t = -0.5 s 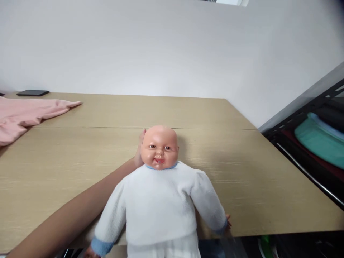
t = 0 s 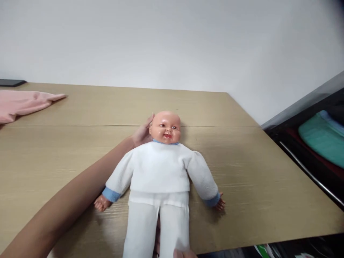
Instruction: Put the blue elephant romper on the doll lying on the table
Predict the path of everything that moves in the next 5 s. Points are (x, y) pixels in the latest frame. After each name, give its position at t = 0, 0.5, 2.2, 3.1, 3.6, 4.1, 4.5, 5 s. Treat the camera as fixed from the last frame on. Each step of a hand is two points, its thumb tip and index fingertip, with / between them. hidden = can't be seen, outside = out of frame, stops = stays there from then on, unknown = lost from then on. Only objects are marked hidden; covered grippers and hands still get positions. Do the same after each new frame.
baby doll in white outfit: (160, 183) (161, 149) stops
left hand: (156, 114)/(174, 125) (153, 99)/(167, 108) unknown

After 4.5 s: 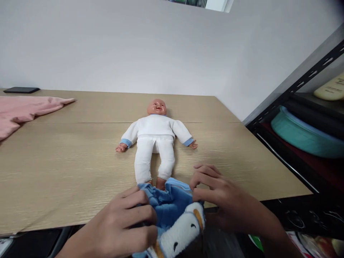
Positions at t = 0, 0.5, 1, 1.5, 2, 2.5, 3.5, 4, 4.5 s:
blue elephant romper: (171, 216) (162, 215) (161, 205) (164, 203) (152, 216) (145, 218) (152, 209) (150, 203) (155, 183)
left hand: (154, 233)/(156, 242) (148, 233)/(147, 212) (134, 211)/(137, 189) (146, 208)/(151, 200) (126, 257)/(153, 212) unknown
right hand: (194, 209)/(192, 205) (176, 225)/(181, 224) (169, 199)/(163, 181) (167, 191)/(157, 178) (159, 218)/(140, 194) (146, 208)/(140, 197) (158, 200)/(150, 179) (156, 198)/(147, 177) (148, 187)/(142, 173)

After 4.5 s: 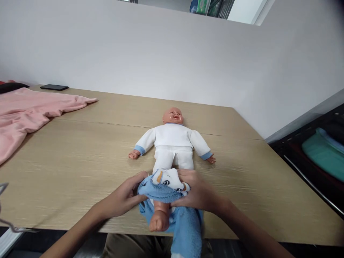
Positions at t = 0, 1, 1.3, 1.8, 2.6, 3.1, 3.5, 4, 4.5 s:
blue elephant romper: (173, 201) (187, 197) (193, 198) (197, 197) (192, 195) (196, 189) (195, 198) (198, 209) (191, 203)
left hand: (151, 194)/(153, 188) (178, 195)/(177, 144) (193, 203)/(182, 184) (185, 214)/(187, 194) (179, 209)/(185, 199) (201, 207)/(203, 194) (201, 200)/(205, 194) (191, 206)/(198, 188) (189, 198)/(201, 186)
right hand: (167, 205)/(160, 187) (190, 204)/(192, 194) (194, 197)/(198, 193) (209, 191)/(199, 186) (206, 204)/(190, 192) (201, 191)/(196, 179) (208, 210)/(200, 188) (212, 211)/(207, 206) (201, 213)/(201, 196)

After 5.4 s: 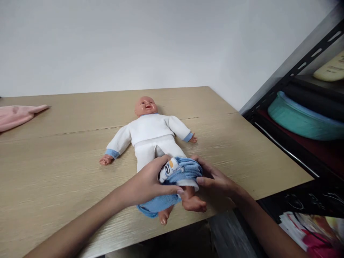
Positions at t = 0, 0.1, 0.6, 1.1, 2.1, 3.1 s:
baby doll in white outfit: (153, 138) (153, 138) (153, 138) (153, 138) (153, 138) (156, 132)
blue elephant romper: (175, 181) (175, 182) (167, 184) (164, 172) (158, 150) (163, 157)
left hand: (184, 189)/(181, 167) (176, 189)/(172, 166) (147, 193)/(144, 196) (136, 158)/(136, 161) (140, 134)/(137, 139) (136, 145)/(137, 146)
right hand: (196, 178)/(186, 165) (192, 173)/(188, 167) (178, 162)/(181, 161) (173, 150)/(172, 147) (166, 126)/(167, 129) (177, 136)/(172, 133)

